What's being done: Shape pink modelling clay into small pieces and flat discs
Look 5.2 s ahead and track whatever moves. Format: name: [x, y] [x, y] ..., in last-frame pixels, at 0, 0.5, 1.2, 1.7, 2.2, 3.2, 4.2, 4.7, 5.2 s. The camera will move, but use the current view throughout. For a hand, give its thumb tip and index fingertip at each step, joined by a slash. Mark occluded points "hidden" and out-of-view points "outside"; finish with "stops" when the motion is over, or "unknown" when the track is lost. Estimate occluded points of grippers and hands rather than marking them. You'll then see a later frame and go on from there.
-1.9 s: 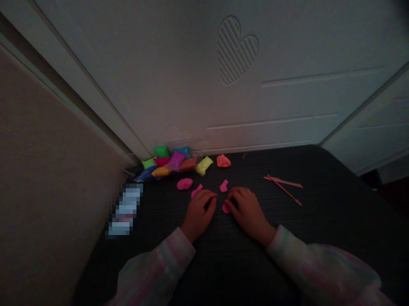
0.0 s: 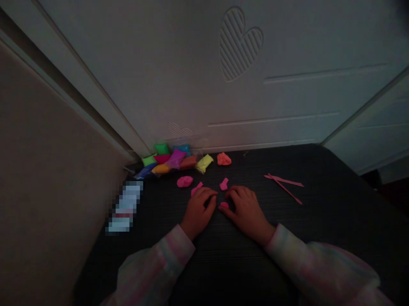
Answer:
pink clay disc: [224, 206] [224, 207] [225, 205] [224, 205] [224, 204] [228, 202] [225, 200] [225, 200] [229, 198]
left hand: [216, 198]/[219, 195] [216, 200]/[221, 198] [220, 218]/[227, 207] [223, 227]/[227, 206] [226, 227]/[228, 204] [228, 228]/[231, 201] [225, 217]/[230, 207] [229, 221]/[229, 199] [227, 219]/[229, 197]
right hand: [222, 206]/[226, 199] [226, 202]/[227, 199] [228, 200]/[227, 199] [229, 200]/[227, 199] [230, 199]/[227, 199] [233, 197]/[229, 193] stops

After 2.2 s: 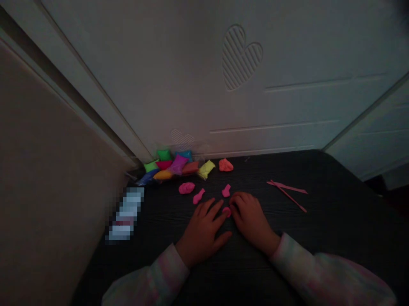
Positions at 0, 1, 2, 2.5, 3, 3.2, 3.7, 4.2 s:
left hand: [229, 236]/[231, 212] [232, 237]/[234, 209] [228, 226]/[234, 216] [233, 230]/[232, 207] [230, 228]/[232, 204] [227, 224]/[229, 204] [225, 220]/[226, 206] [223, 214]/[227, 211]
right hand: [233, 207]/[230, 206] [236, 205]/[232, 201] [238, 203]/[235, 198] [239, 203]/[235, 200] [237, 202]/[233, 198] [232, 206]/[230, 201] [227, 212]/[228, 211] [227, 212]/[223, 211]

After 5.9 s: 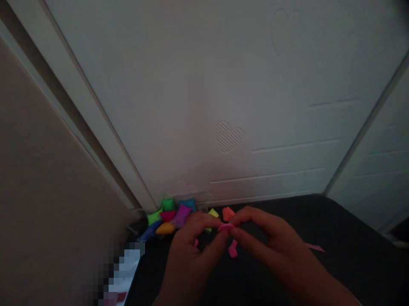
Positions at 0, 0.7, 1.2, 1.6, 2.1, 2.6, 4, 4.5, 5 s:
pink clay disc: [226, 228] [225, 240] [228, 251] [229, 263] [229, 263] [226, 259] [205, 263] [224, 274] [238, 261]
left hand: [228, 232]/[227, 228] [229, 243]/[234, 242] [233, 258]/[235, 261] [231, 273]/[234, 277] [230, 274]/[235, 271] [228, 268]/[230, 274] [211, 263]/[220, 252] [229, 279]/[241, 269] [226, 268]/[237, 264]
right hand: [231, 232]/[228, 233] [229, 245]/[224, 249] [236, 258]/[228, 256] [235, 277]/[229, 265] [237, 277]/[230, 265] [235, 266]/[228, 263] [245, 279]/[226, 260] [230, 302]/[214, 274] [241, 268]/[233, 277]

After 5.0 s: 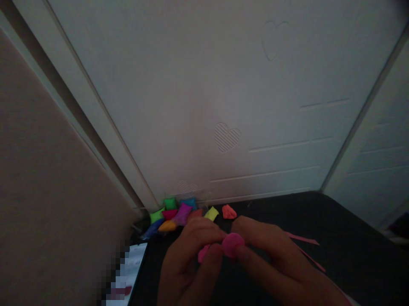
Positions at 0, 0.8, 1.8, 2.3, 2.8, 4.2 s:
pink clay disc: [233, 246] [236, 252] [230, 251] [230, 256] [234, 259] [232, 255]
left hand: [222, 249]/[231, 248] [241, 271]/[242, 263] [233, 254]/[240, 267] [228, 250]/[232, 271] unknown
right hand: [235, 250]/[229, 259] [237, 249]/[240, 266] [232, 255]/[233, 274] [230, 263]/[232, 279] [235, 251]/[236, 270] [234, 247]/[239, 265]

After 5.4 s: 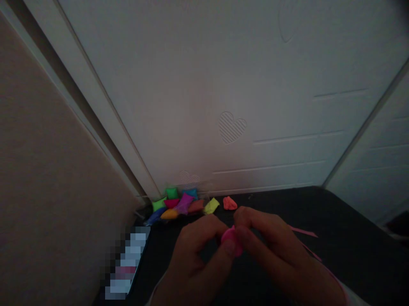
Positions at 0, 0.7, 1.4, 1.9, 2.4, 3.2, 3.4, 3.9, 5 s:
pink clay disc: [232, 241] [232, 240] [223, 232] [216, 235] [215, 237] [213, 238] [211, 237] [212, 234] [212, 233]
left hand: [234, 238]/[235, 258] [232, 238]/[236, 255] [224, 231]/[227, 246] [217, 230]/[222, 246] [214, 236]/[224, 244] [213, 235]/[217, 246] [211, 233]/[214, 245] [212, 234]/[216, 245] [211, 232]/[214, 239]
right hand: [236, 234]/[238, 251] [237, 234]/[239, 250] [240, 219]/[235, 229] [248, 213]/[240, 214] [255, 213]/[247, 215] [264, 221]/[258, 224] [275, 218]/[270, 221] [281, 208]/[278, 214] [265, 211]/[258, 213]

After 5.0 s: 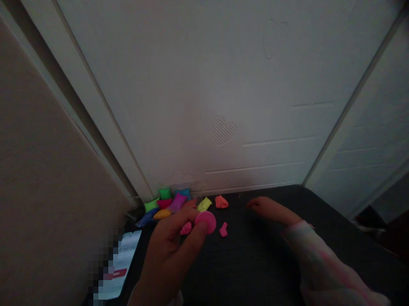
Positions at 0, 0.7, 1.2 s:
right hand: [254, 208]/[247, 210] [238, 214]/[234, 214] [238, 216]/[234, 216]

